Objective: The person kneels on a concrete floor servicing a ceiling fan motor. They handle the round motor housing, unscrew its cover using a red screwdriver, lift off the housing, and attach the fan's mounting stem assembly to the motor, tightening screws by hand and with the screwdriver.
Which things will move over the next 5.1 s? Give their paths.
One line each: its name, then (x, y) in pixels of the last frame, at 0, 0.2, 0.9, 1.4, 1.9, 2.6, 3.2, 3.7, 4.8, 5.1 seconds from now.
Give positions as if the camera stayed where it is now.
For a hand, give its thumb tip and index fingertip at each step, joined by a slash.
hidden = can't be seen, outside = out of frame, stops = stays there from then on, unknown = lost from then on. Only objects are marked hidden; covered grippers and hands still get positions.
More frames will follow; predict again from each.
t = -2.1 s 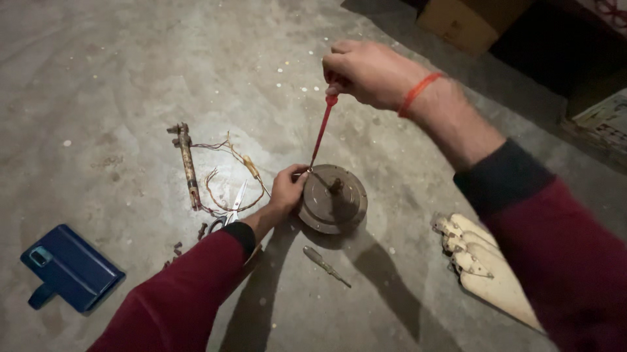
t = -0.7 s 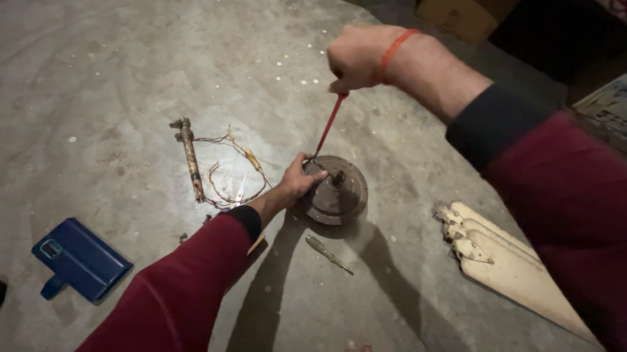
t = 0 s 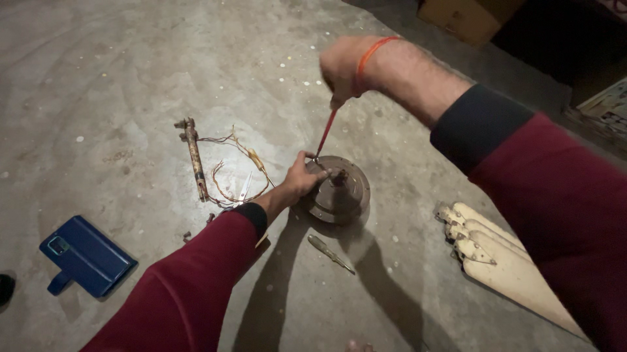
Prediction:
long red screwdriver: (334, 110) (340, 114) (351, 114) (349, 120) (349, 114) (344, 117) (347, 110) (347, 106) (350, 110) (366, 107)
right hand: (338, 109)/(342, 93) (350, 111)/(347, 101) (362, 114)/(359, 103) (360, 120)/(356, 113) (352, 109)/(365, 101) (355, 114)/(357, 94) (360, 109)/(357, 92) (351, 101)/(361, 87) (351, 105)/(364, 94) (382, 95)/(387, 87)

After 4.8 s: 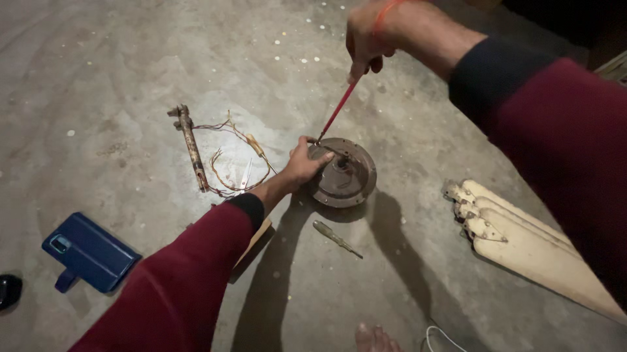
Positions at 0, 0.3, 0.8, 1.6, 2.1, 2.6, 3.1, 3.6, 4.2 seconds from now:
long red screwdriver: (352, 87) (369, 83) (405, 95) (403, 97) (398, 95) (371, 90) (371, 84) (370, 77) (362, 79)
left hand: (332, 155)/(313, 141) (333, 161)/(309, 135) (336, 161)/(316, 151) (346, 152)/(339, 136) (348, 151)/(341, 137) (348, 152)/(334, 138) stops
right hand: (353, 82)/(367, 69) (387, 69)/(392, 59) (429, 94)/(427, 73) (427, 95)/(424, 78) (417, 94)/(407, 73) (372, 72)/(389, 60) (367, 65)/(379, 50) (374, 64)/(379, 51) (366, 62)/(372, 51)

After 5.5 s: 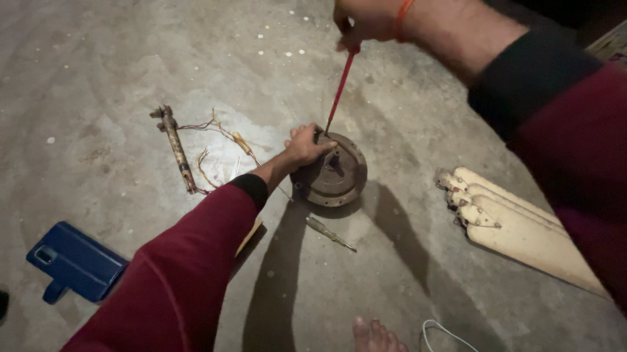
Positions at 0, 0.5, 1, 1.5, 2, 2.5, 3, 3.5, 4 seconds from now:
long red screwdriver: (348, 66) (345, 70) (345, 69) (336, 64) (332, 62) (338, 61) (331, 59) (315, 62) (303, 61)
left hand: (336, 146)/(320, 132) (333, 146)/(319, 133) (315, 134)/(314, 142) (312, 133)/(313, 140) (312, 132)/(310, 140) (312, 132)/(309, 141) (312, 131)/(308, 140) (310, 133)/(308, 141) (312, 131)/(318, 135)
right hand: (341, 51)/(353, 40) (346, 55)/(354, 35) (354, 59)/(352, 38) (338, 48)/(351, 35) (326, 43)/(330, 32) (319, 51)/(340, 43) (297, 38)/(315, 28) (297, 49)/(314, 44) (276, 3)/(278, 24)

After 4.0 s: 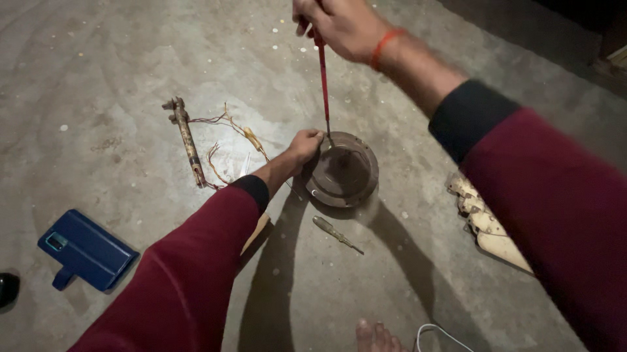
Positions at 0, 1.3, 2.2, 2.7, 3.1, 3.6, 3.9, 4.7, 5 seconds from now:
long red screwdriver: (322, 61) (403, 45) (441, 66) (382, 51) (383, 55) (371, 42) (368, 51) (356, 55) (350, 52)
left hand: (325, 131)/(331, 135) (321, 143)/(326, 130) (333, 142)/(329, 129) (336, 134)/(335, 126) (334, 135)/(333, 125) (338, 131)/(335, 126) (342, 137)/(335, 126) (339, 142)/(325, 128) (338, 144)/(324, 129)
right hand: (299, 0)/(299, 21) (394, 73)/(384, 86) (487, 30)/(447, 66) (418, 17)/(388, 58) (421, 25)/(389, 59) outside outside/(388, 8) outside/(377, 11) outside

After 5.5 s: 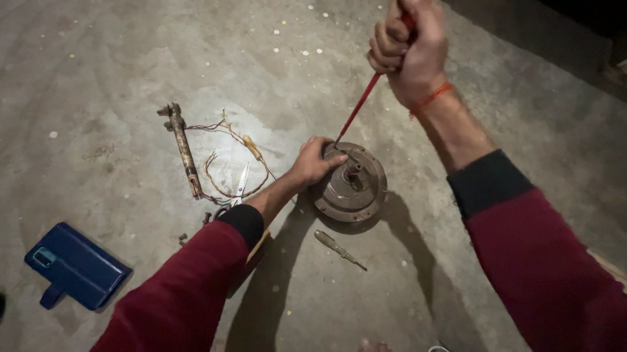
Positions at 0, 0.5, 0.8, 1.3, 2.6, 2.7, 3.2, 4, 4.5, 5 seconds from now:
long red screwdriver: (375, 78) (374, 79) (367, 78) (364, 74) (368, 91) (365, 97) (363, 96) (363, 91) (370, 102) (426, 85)
left hand: (345, 159)/(332, 142) (346, 159)/(333, 142) (345, 159)/(325, 136) (345, 162)/(324, 143) (346, 166)/(330, 160) (346, 167)/(331, 160) (344, 166)/(329, 163) (348, 165)/(327, 154) (347, 166)/(332, 165) (346, 164)/(336, 149)
right hand: outside/(412, 41) outside/(400, 46) (406, 8)/(382, 28) (369, 45)/(375, 37) (369, 82)/(372, 57) (372, 84)/(372, 59) (367, 80)/(381, 64) (364, 77)/(379, 63) (373, 90)/(390, 71) (446, 73)/(463, 61)

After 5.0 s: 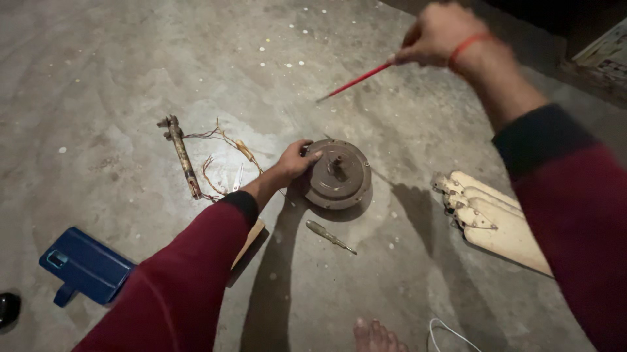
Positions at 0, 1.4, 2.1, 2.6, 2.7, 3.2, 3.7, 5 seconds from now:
long red screwdriver: (377, 70) (337, 123) stops
round brown fan motor housing: (337, 174) (332, 170) (327, 173) (324, 175) (324, 175) (325, 175) (329, 172) (323, 177)
left hand: (325, 150)/(317, 140) (299, 154)/(297, 146) (296, 162)/(293, 161) (295, 163)/(291, 162) (294, 163)/(291, 162) (295, 163)/(292, 159) (296, 173)/(292, 174) (307, 153)/(303, 149)
right hand: (395, 62)/(409, 52) (313, 144)/(311, 141) (293, 153)/(294, 146) (293, 153)/(294, 148) (293, 153)/(294, 148) (297, 145)/(296, 141) (352, 148)/(351, 148) (314, 144)/(313, 140)

